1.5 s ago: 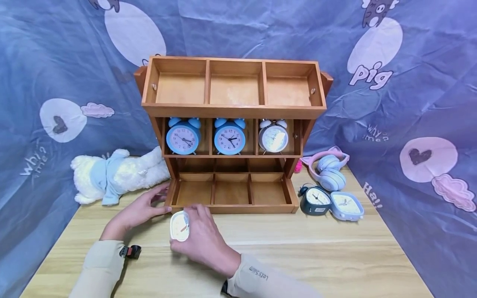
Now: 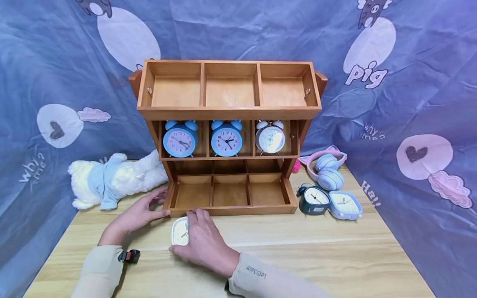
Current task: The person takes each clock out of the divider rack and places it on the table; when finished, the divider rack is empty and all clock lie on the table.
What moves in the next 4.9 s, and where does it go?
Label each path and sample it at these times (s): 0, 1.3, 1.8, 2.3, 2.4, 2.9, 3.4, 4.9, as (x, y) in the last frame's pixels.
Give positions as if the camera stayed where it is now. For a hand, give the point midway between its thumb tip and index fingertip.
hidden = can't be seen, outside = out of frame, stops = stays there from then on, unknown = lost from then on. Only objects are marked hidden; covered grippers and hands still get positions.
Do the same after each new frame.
right hand: (182, 233) (189, 216) (211, 192) (238, 167) (243, 163) (267, 148) (274, 142) (276, 140)

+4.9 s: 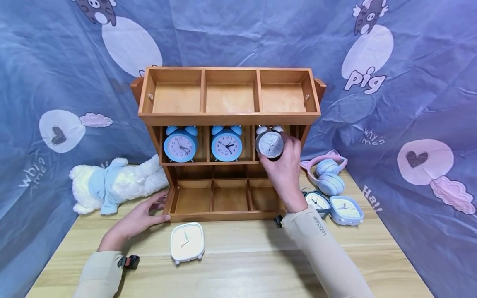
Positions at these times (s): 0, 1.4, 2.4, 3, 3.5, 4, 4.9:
white twin-bell alarm clock: (271, 144) (275, 144) (271, 152) (266, 160) (257, 171) (249, 186) (236, 207)
right hand: (276, 144) (279, 145) (275, 152) (271, 161) (262, 173) (253, 188) (239, 210)

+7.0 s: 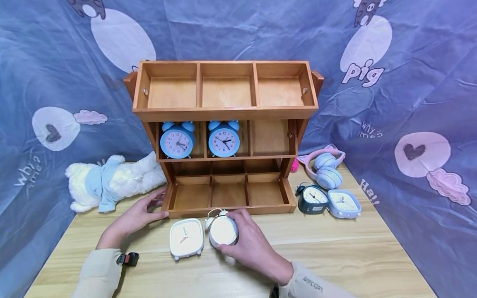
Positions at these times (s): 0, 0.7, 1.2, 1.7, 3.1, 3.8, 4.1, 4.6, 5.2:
right hand: (226, 235) (225, 237) (224, 236) (225, 236) (222, 202) (224, 165) (226, 148) (224, 141) (221, 138)

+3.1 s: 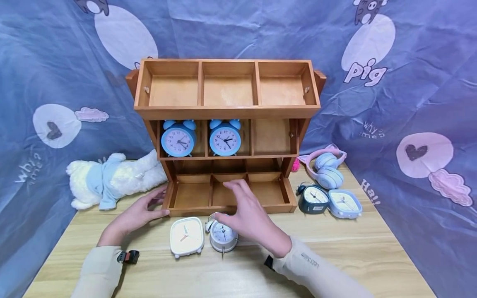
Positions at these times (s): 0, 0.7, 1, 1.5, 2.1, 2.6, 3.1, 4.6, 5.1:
right hand: (222, 201) (225, 163) (227, 147) (225, 139) (222, 137) (222, 136) (221, 135) (225, 136) (226, 140)

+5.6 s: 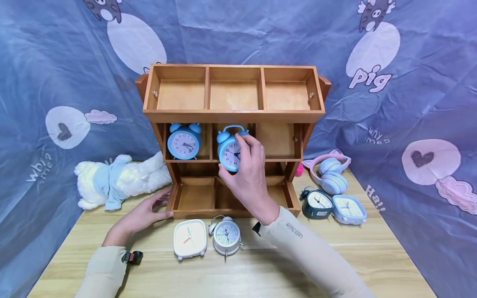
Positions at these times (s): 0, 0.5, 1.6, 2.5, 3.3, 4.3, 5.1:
blue twin-bell alarm clock: (234, 154) (235, 162) (239, 178) (252, 198) (259, 214) (259, 233) (259, 237)
right hand: (231, 150) (231, 159) (237, 176) (251, 196) (259, 212) (259, 230) (259, 235)

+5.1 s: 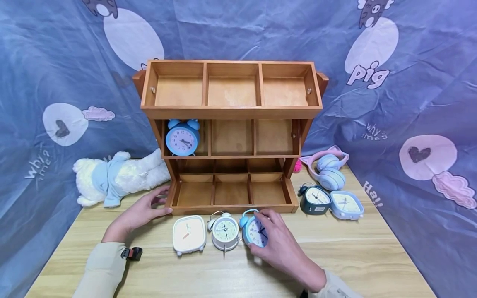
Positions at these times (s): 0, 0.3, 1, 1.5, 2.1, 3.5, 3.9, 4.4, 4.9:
right hand: (257, 231) (258, 233) (257, 232) (254, 226) (243, 215) (214, 182) (204, 173) (195, 159) (185, 144)

